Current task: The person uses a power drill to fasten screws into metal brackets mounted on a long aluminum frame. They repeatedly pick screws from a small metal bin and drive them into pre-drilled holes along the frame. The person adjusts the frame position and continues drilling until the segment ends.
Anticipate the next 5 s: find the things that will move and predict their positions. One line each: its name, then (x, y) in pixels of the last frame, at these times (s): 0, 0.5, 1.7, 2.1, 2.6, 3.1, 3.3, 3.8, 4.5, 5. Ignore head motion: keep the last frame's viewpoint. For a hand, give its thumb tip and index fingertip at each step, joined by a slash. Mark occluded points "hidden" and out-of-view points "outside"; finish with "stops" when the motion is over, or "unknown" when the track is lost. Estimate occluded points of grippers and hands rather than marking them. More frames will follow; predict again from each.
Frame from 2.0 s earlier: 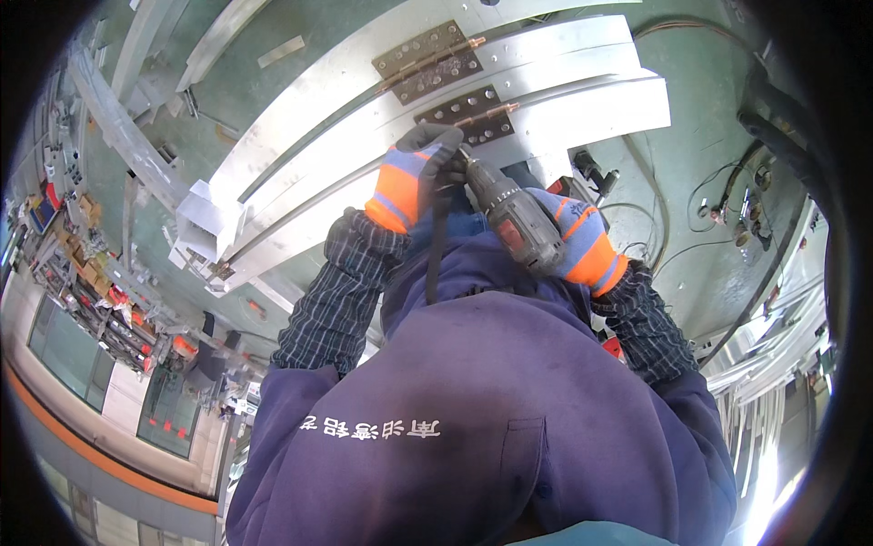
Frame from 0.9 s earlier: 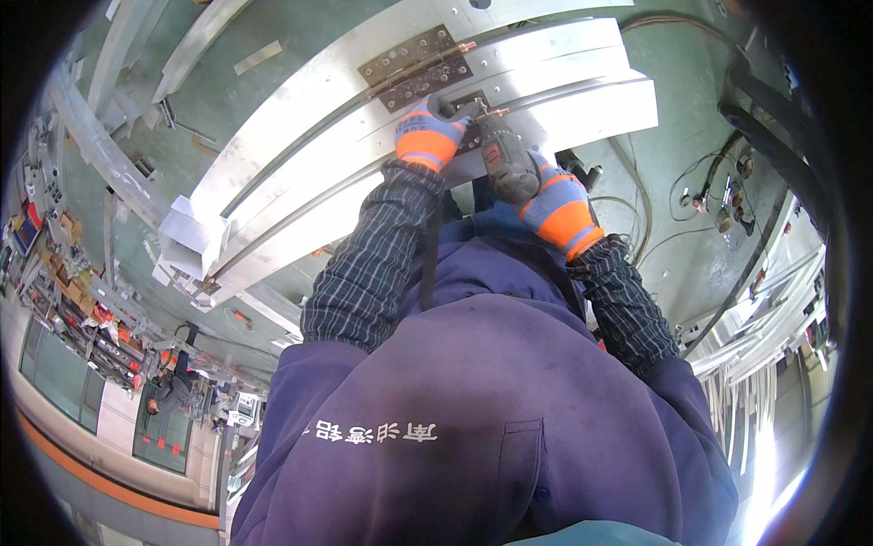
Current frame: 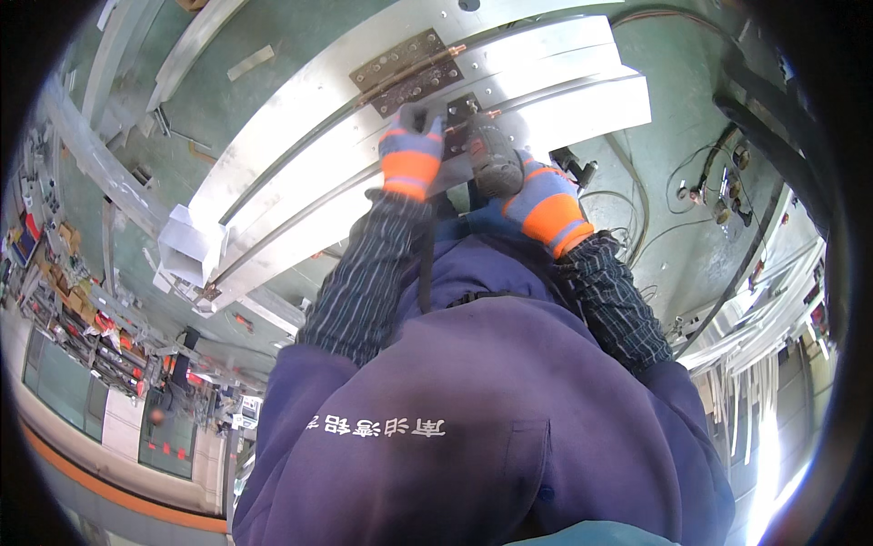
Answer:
dark cordless power drill: (492, 156) (479, 156) (494, 158) (497, 162) (518, 149) (553, 120) (555, 118) (548, 116) (539, 142) (528, 142)
left hand: (444, 111)/(428, 109) (507, 159)/(502, 151) (525, 163)/(522, 153) (529, 165)/(524, 156) (549, 159)/(543, 144) (584, 118)/(566, 115) (581, 109)/(564, 106) (579, 108)/(562, 103) (564, 159)/(556, 145) (563, 167)/(548, 155)
right hand: (501, 192)/(510, 156) (482, 197)/(491, 186) (491, 202)/(500, 192) (499, 213)/(503, 193) (527, 206)/(522, 187) (589, 188)/(573, 159) (588, 176)/(570, 146) (585, 174)/(568, 147) (571, 202)/(567, 182) (543, 197)/(545, 188)

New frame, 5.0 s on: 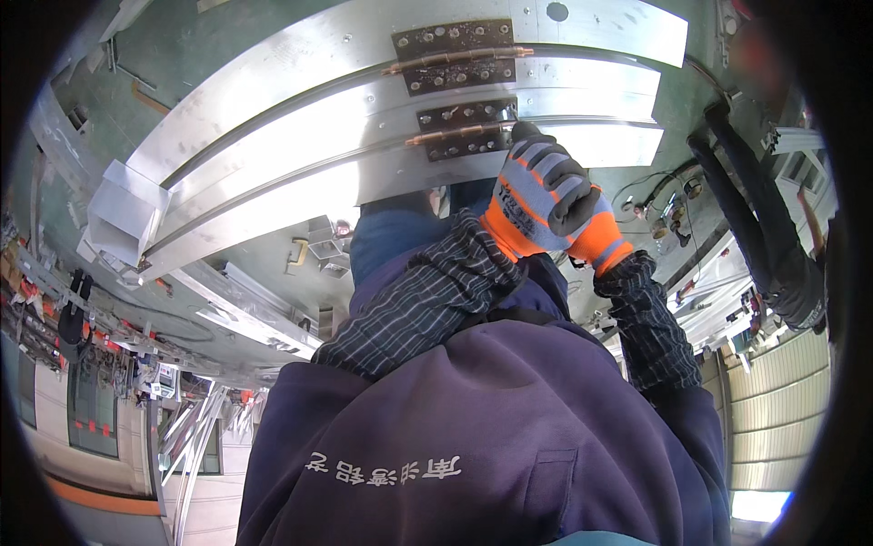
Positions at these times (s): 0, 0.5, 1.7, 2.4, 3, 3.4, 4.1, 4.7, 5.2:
dark cordless power drill: (550, 164) (548, 165) (551, 149) (581, 149) (521, 94) (521, 58) (532, 82) (534, 84) (404, 119)
long hinged aluminum profile: (325, 187) (325, 187) (325, 187) (320, 172) (266, 230) (250, 253) (269, 199) (228, 218) (228, 218)
left hand: (586, 203)/(582, 192) (586, 203)/(581, 190) (582, 186)/(581, 171) (301, 187)/(315, 156) (303, 226)/(320, 202) (293, 227)/(308, 204) (303, 178)/(304, 150) (268, 216)/(283, 200) (135, 243)/(144, 243)
right hand: (543, 215)/(547, 207) (547, 221)/(551, 209) (548, 194)/(546, 186) (572, 179)/(557, 147) (542, 126)/(545, 111) (552, 86)/(550, 76) (557, 112)/(561, 104) (557, 111)/(556, 100) (420, 152)/(423, 135)

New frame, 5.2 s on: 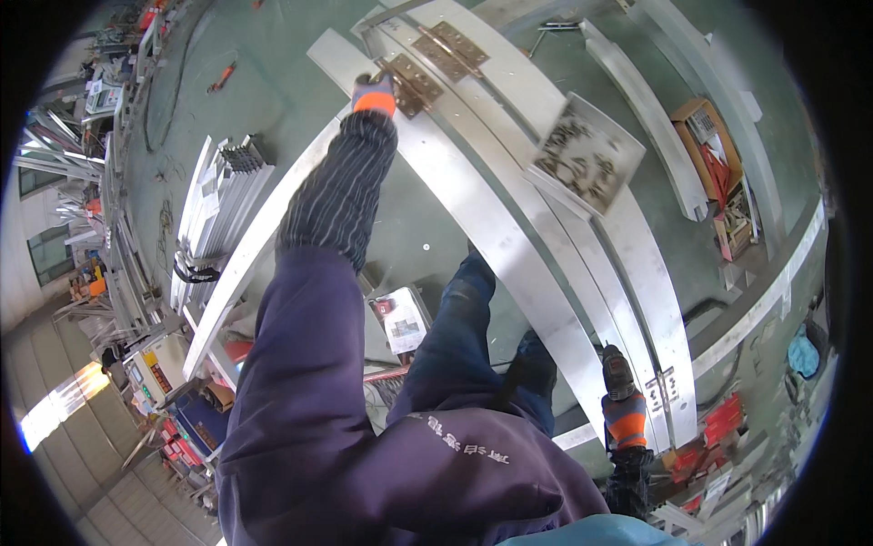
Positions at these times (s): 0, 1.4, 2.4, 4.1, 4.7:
dark cordless power drill: (618, 375) (649, 327) (639, 330) (563, 322) (598, 418)
left hand: (393, 68)/(374, 76) (343, 336)/(335, 334) (392, 330)/(388, 324) (555, 115)/(557, 101) (638, 339)/(635, 326)
right hand: (606, 394)/(609, 388) (645, 351)/(649, 347) (632, 353)/(633, 344) (550, 343)/(557, 336) (580, 433)/(603, 415)

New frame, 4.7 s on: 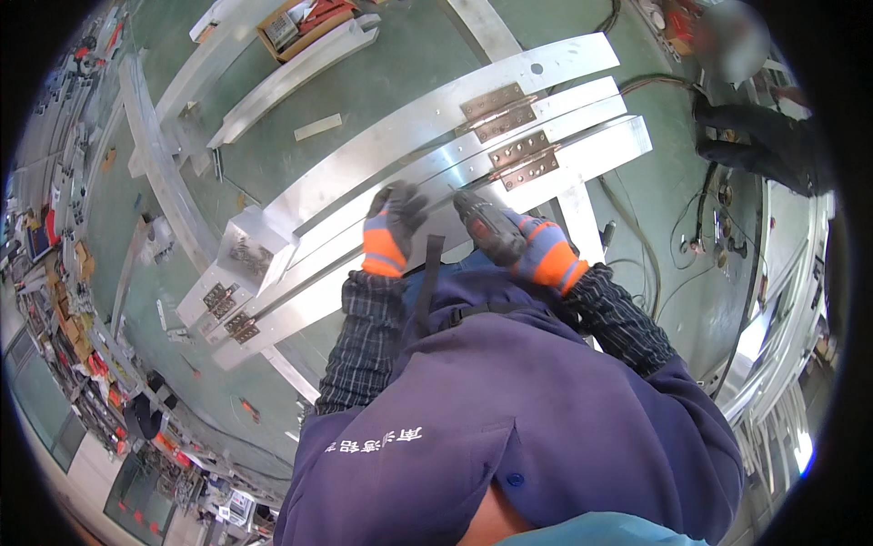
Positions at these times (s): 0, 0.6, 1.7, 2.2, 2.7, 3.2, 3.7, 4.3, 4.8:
dark cordless power drill: (490, 228) (553, 222) (517, 206) (512, 203) (510, 202) (507, 188) (505, 193) (509, 199) (510, 201)
left hand: (395, 188)/(395, 180) (485, 157)/(508, 167) (494, 172)/(505, 174) (492, 174)/(503, 174) (485, 173)/(496, 176) (522, 181)/(519, 173) (523, 185)/(519, 177) (532, 190)/(528, 181) (532, 192)/(529, 182)
right hand: (497, 256)/(493, 217) (558, 248)/(549, 211) (528, 231)/(531, 204) (525, 226)/(528, 201) (525, 226)/(527, 206) (515, 218)/(521, 212) (510, 229)/(520, 224) (523, 237)/(527, 221) (520, 234)/(526, 220)

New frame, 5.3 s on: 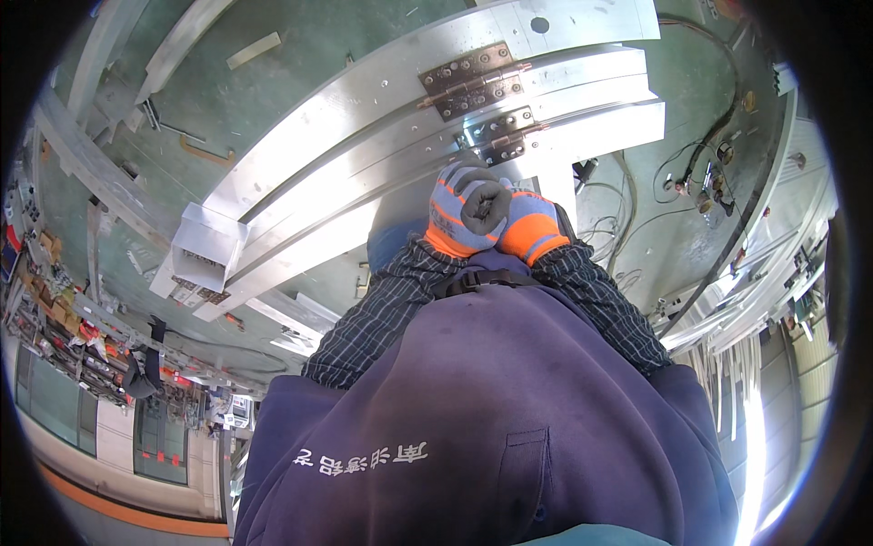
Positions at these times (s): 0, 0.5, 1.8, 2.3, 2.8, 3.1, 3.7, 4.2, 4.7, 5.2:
dark cordless power drill: (477, 188) (479, 187) (480, 187) (484, 183) (498, 161) (506, 147) (546, 119) (527, 133) (332, 269) (261, 333)
left hand: (503, 195)/(501, 190) (507, 195)/(503, 190) (507, 190)/(504, 188) (508, 184)/(504, 181) (520, 172)/(514, 161) (411, 169)/(385, 152) (230, 209)/(224, 205) (219, 218)/(212, 217) (273, 280)/(269, 278) (225, 302)/(227, 293)
right hand: (481, 218)/(495, 199) (491, 222)/(498, 194) (491, 219)/(500, 193) (498, 215)/(501, 192) (490, 188)/(491, 173) (509, 171)/(498, 151) (546, 148)/(539, 141) (530, 156)/(491, 117) (355, 286)/(342, 273) (273, 346)/(260, 330)

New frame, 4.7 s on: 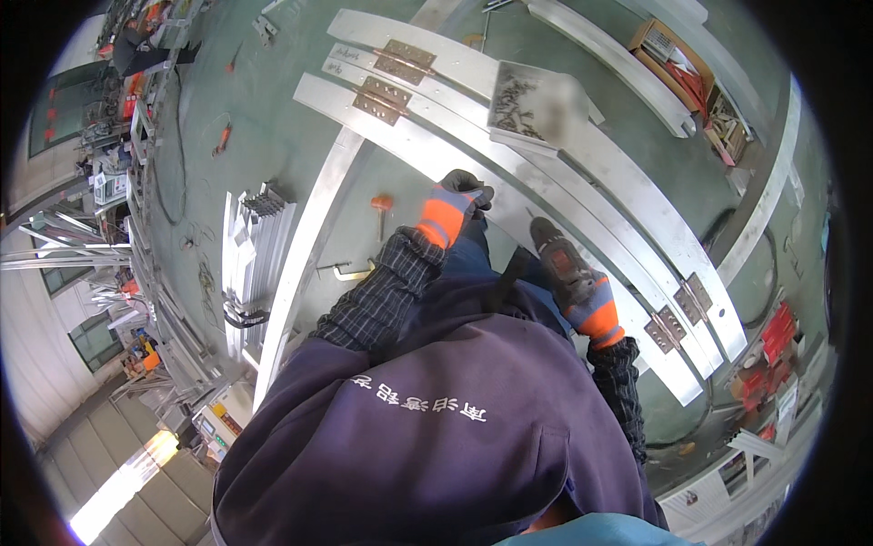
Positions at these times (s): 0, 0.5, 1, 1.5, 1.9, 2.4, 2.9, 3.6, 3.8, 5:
dark cordless power drill: (562, 262) (450, 191) (417, 172) (418, 180) (400, 150) (409, 146) (408, 143) (384, 122) (390, 126) (395, 133)
small metal screw: hidden (437, 141) (401, 123) (401, 135) hidden hidden hidden hidden hidden hidden
left hand: (489, 189)/(477, 182) (419, 122)/(433, 124) (389, 109)/(412, 125) (393, 119)/(406, 141) (411, 114)/(424, 128) (422, 127)/(438, 135) (424, 134)/(436, 141) (386, 115)/(388, 108) (396, 117)/(394, 111) (401, 122)/(395, 113)
right hand: (557, 292)/(557, 272) (435, 214)/(446, 188) (404, 199)/(416, 168) (409, 203)/(420, 169) (388, 168)/(412, 156) (395, 162)/(419, 154) (393, 160)/(417, 152) (376, 146)/(403, 148) (375, 149)/(402, 155) (387, 172)/(414, 166)

